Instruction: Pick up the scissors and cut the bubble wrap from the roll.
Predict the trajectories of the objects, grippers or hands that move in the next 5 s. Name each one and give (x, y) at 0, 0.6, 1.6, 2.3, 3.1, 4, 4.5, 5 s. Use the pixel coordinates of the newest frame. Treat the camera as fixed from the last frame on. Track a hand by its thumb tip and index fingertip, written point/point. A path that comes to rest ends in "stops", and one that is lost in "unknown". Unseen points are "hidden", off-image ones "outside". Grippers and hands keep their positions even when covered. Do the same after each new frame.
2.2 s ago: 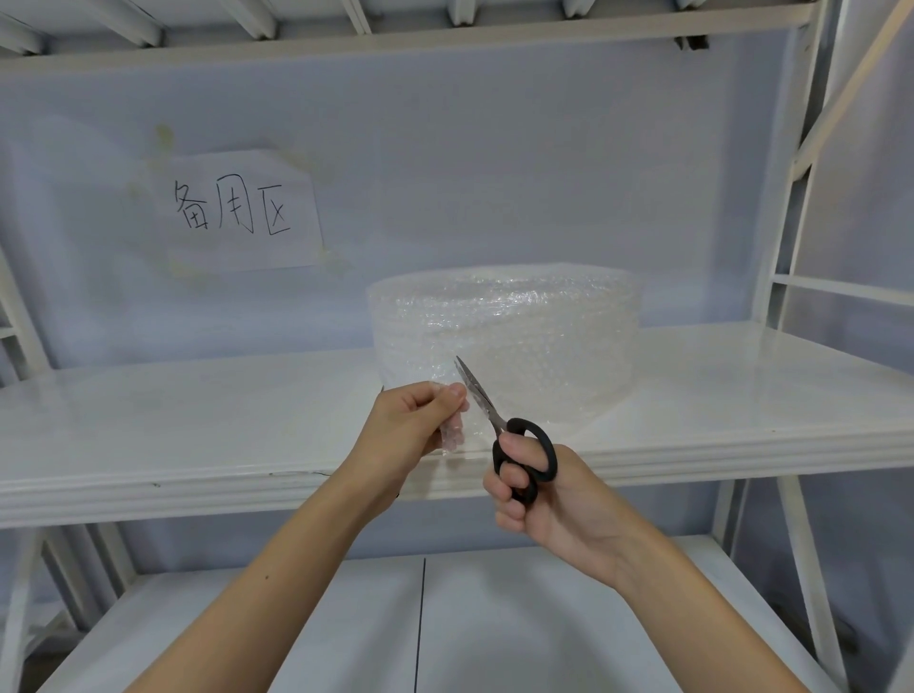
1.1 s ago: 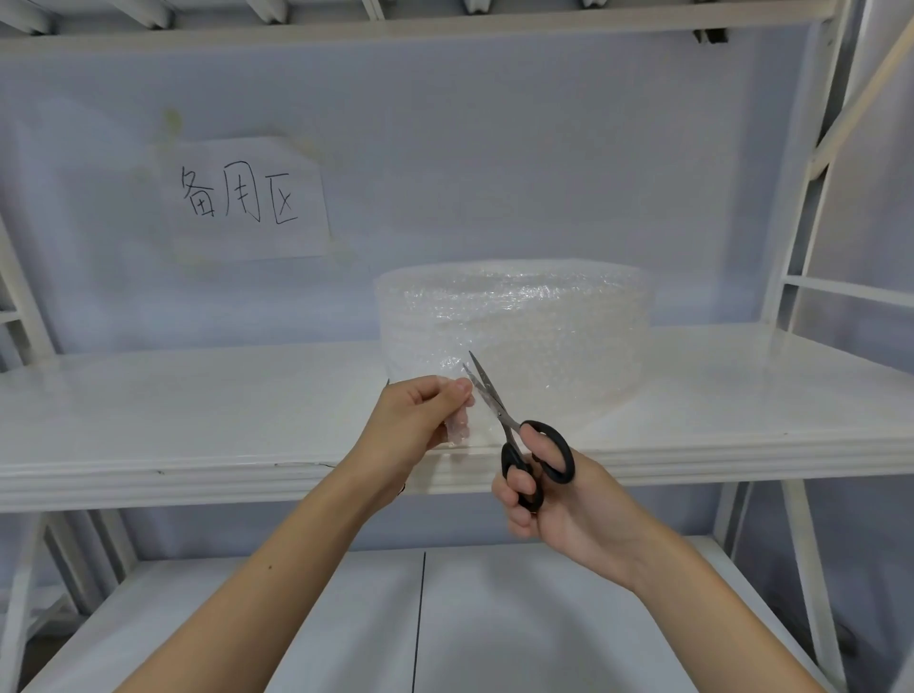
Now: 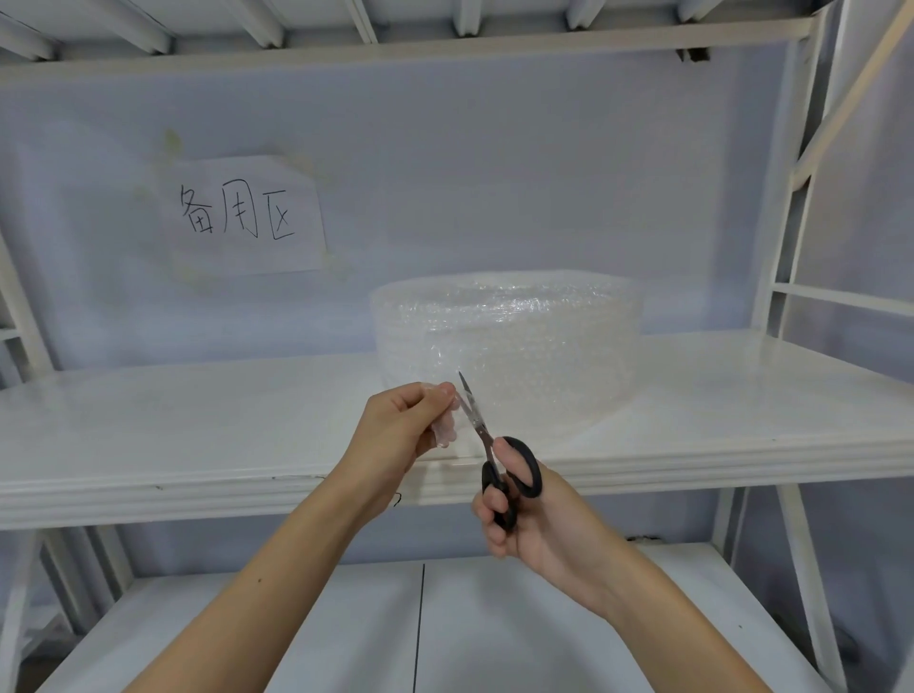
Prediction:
black-handled scissors: (491, 446) (495, 431) (496, 430) (496, 418) (491, 406) (502, 405) (500, 409) (497, 411)
strip of bubble wrap: (446, 423) (451, 433) (456, 440) (467, 441) (462, 440) (445, 441) (458, 444) (460, 434)
left hand: (450, 387)/(459, 412) (460, 398)/(465, 424) (466, 404)/(471, 428) (472, 405)/(475, 432) (474, 411)/(472, 442) (456, 413)/(456, 442) (467, 413)/(467, 446) (441, 364)/(456, 402)
right hand: (485, 444)/(500, 499) (487, 433)/(502, 479) (480, 421)/(503, 475) (487, 408)/(494, 455) (479, 394)/(496, 441) (497, 399)/(512, 445) (488, 406)/(513, 458) (485, 408)/(508, 459)

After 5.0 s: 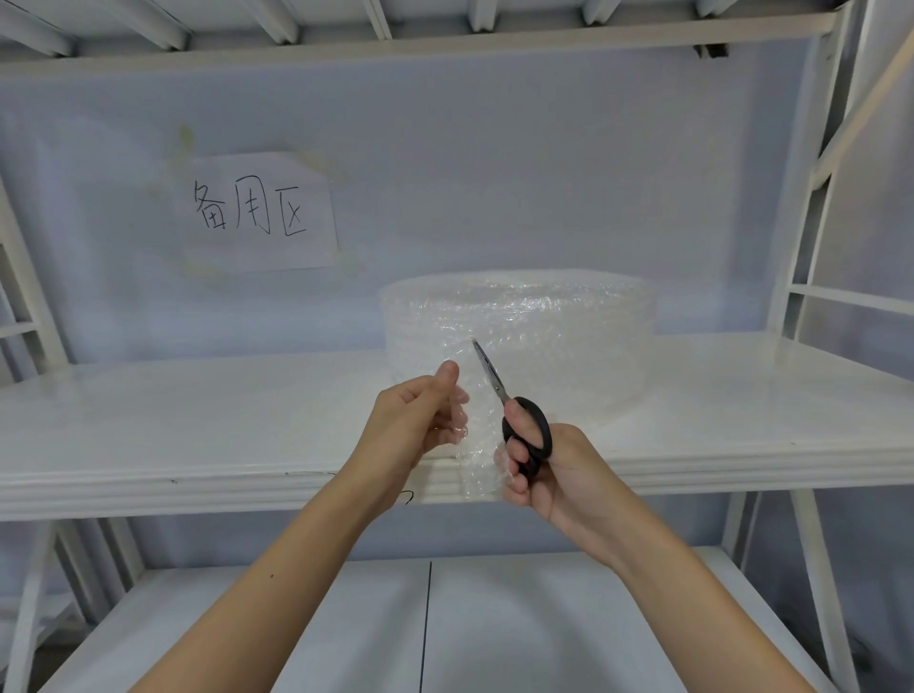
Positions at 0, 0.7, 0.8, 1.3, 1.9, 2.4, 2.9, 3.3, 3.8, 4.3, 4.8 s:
black-handled scissors: (513, 410) (508, 423) (510, 426) (511, 430) (503, 407) (510, 406) (512, 408) (506, 404) stops
strip of bubble wrap: (474, 433) (463, 414) stops
left hand: (456, 362)/(470, 401) (459, 333)/(464, 341) (464, 334)/(468, 343) (457, 333)/(463, 344) (458, 348)/(463, 359) (462, 344)/(466, 355) stops
right hand: (501, 407)/(523, 459) (495, 424)/(514, 478) (498, 423)/(513, 483) (509, 436)/(514, 493) (491, 401)/(506, 460) (493, 399)/(515, 458) (503, 401)/(520, 459) (493, 408)/(512, 452) (497, 380)/(517, 443) (508, 383)/(523, 446) (498, 394)/(525, 445)

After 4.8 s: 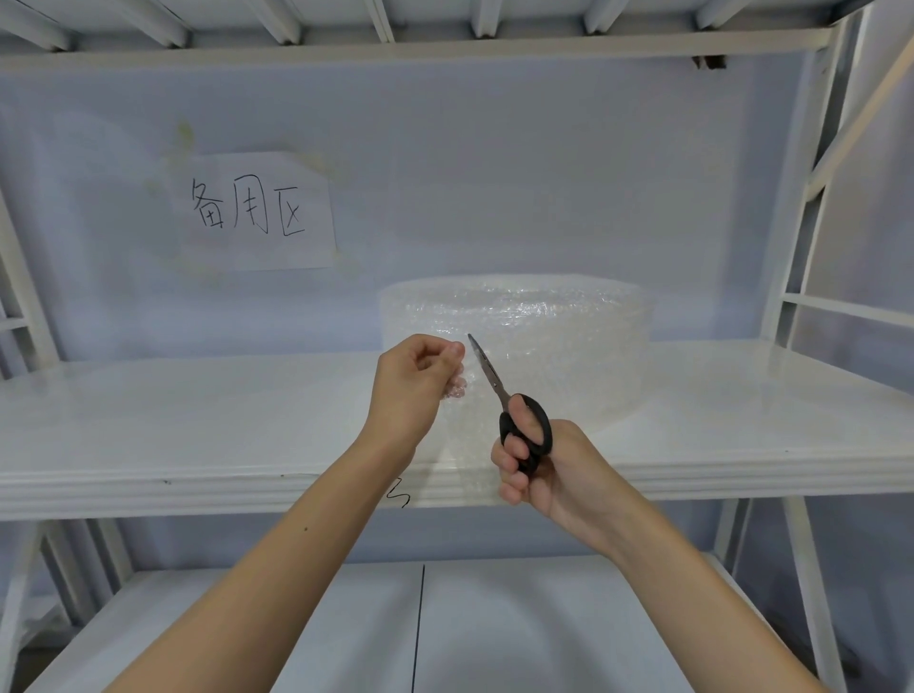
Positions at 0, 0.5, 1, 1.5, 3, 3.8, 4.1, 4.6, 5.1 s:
black-handled scissors: (510, 404) (512, 417) (505, 405) (509, 401) (508, 397) (503, 406) (495, 388) (502, 395) (502, 384)
right hand: (498, 399)/(524, 450) (507, 410)/(523, 473) (493, 394)/(514, 456) (504, 393)/(520, 452) (503, 384)/(521, 438) (497, 401)/(512, 457) (486, 378)/(501, 435) (488, 385)/(514, 434) (502, 367)/(512, 434)

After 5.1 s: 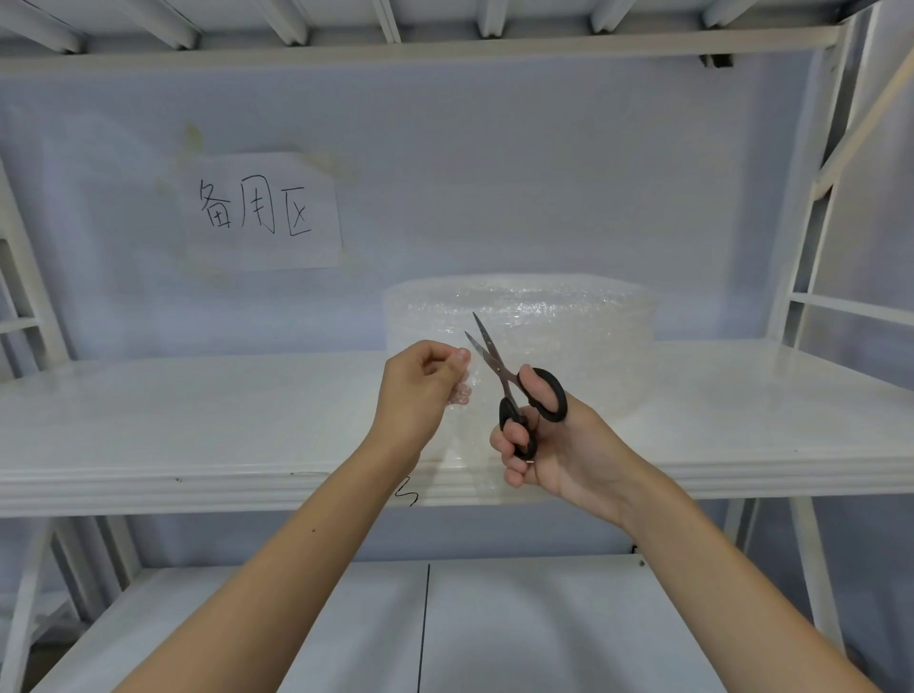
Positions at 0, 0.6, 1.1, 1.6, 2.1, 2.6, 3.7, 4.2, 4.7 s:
black-handled scissors: (511, 383) (515, 398) (516, 397) (505, 401) (505, 387) (514, 391) (503, 401) (496, 393) (501, 402)
strip of bubble wrap: (461, 420) (453, 418) (455, 416) (445, 415) (451, 419) (457, 418) (441, 420) (443, 420) (437, 426)
left hand: (461, 351)/(464, 363) (451, 347)/(453, 358) (453, 345)/(455, 356) (445, 346)/(449, 355) (449, 351)/(453, 360) (456, 348)/(458, 359) (440, 351)/(444, 362) (445, 352)/(446, 363) (437, 362)/(438, 373)
right hand: (511, 367)/(521, 433) (506, 390)/(529, 445) (507, 397)/(530, 437) (498, 385)/(516, 447) (501, 373)/(519, 433) (510, 379)/(529, 443) (498, 391)/(514, 456) (484, 387)/(510, 430) (490, 391)/(513, 449)

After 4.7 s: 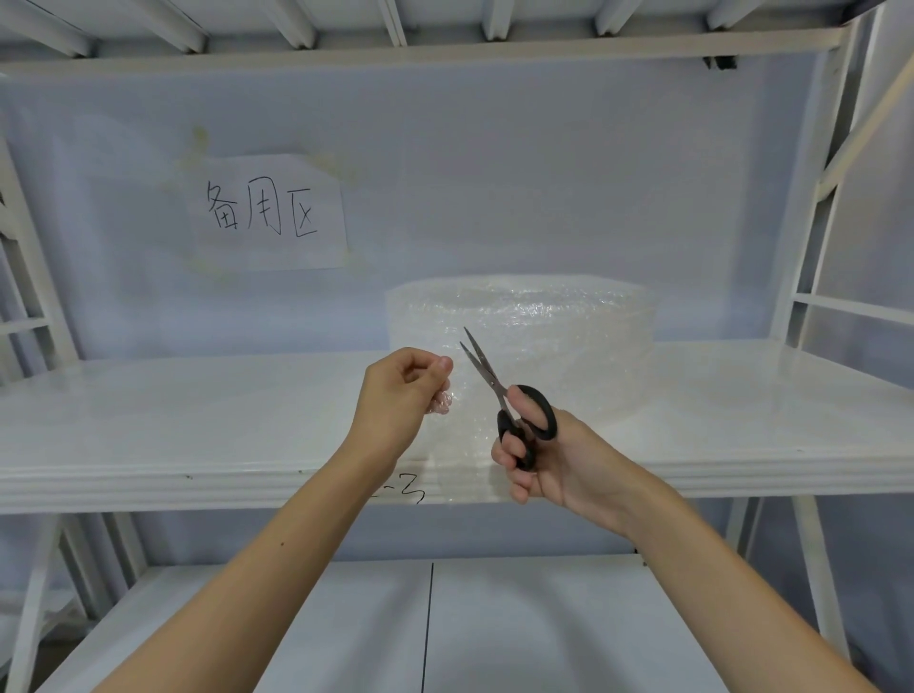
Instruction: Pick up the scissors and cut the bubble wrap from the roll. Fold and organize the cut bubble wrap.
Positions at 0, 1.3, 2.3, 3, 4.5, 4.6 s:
black-handled scissors: (508, 400) (493, 412) (543, 405) (560, 392) (657, 418) (655, 419)
strip of bubble wrap: (444, 424) (437, 431) (457, 424) (458, 428) (463, 417) (461, 417)
left hand: (444, 361)/(445, 372) (437, 367)/(439, 377) (454, 361)/(456, 371) (451, 365)/(455, 376) (459, 351)/(462, 362) (455, 350)/(457, 361)
right hand: (497, 390)/(520, 447) (479, 411)/(510, 456) (527, 423)/(551, 461) (547, 415)/(544, 464) (674, 401)/(687, 433) (680, 388)/(688, 419)

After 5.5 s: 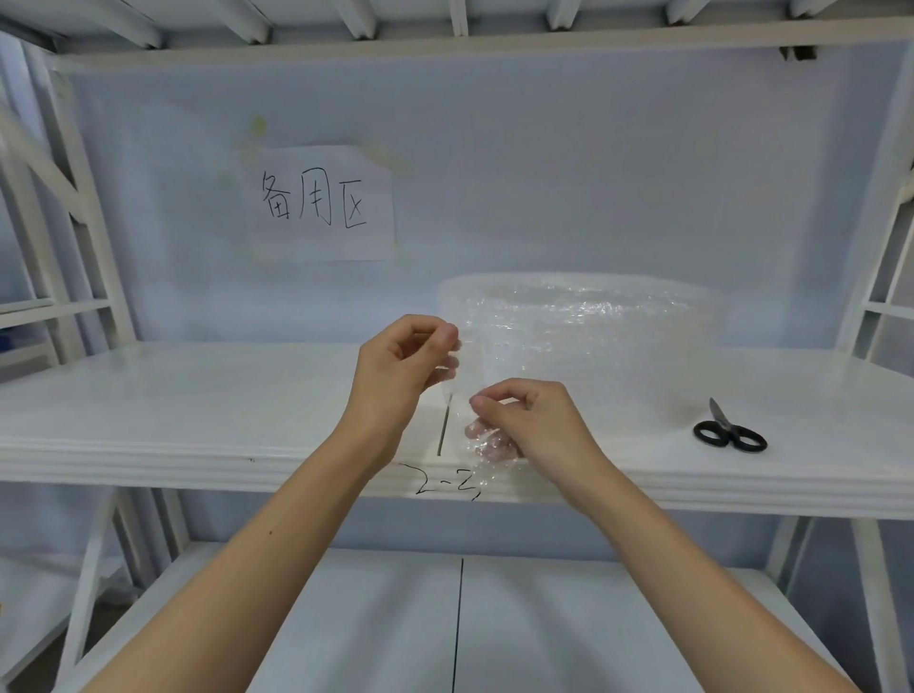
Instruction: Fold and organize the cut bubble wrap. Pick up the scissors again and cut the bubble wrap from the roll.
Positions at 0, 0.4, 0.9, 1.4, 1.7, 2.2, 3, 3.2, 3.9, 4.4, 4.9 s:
strip of bubble wrap: (473, 404) (477, 413) (469, 410) (457, 405) (451, 400) (443, 393) (286, 415) (284, 416) hidden hidden hidden
left hand: (449, 329)/(455, 337) (469, 394)/(473, 397) (473, 409)/(477, 410) (450, 381)/(451, 387) (448, 371)/(452, 384) (439, 390)/(438, 405) (317, 385)/(304, 397) (314, 379)/(300, 397) (523, 365)/(524, 383) (559, 387)/(561, 393) (540, 393)/(545, 404)
right hand: (476, 401)/(472, 410) (475, 386)/(459, 389) (464, 395)/(456, 387) (459, 398)/(456, 384) (457, 400)/(455, 406) (452, 394)/(448, 404) (427, 404)/(418, 395) (431, 404)/(422, 398) (639, 400)/(626, 420) (732, 428)/(740, 440) (736, 424)/(759, 444)

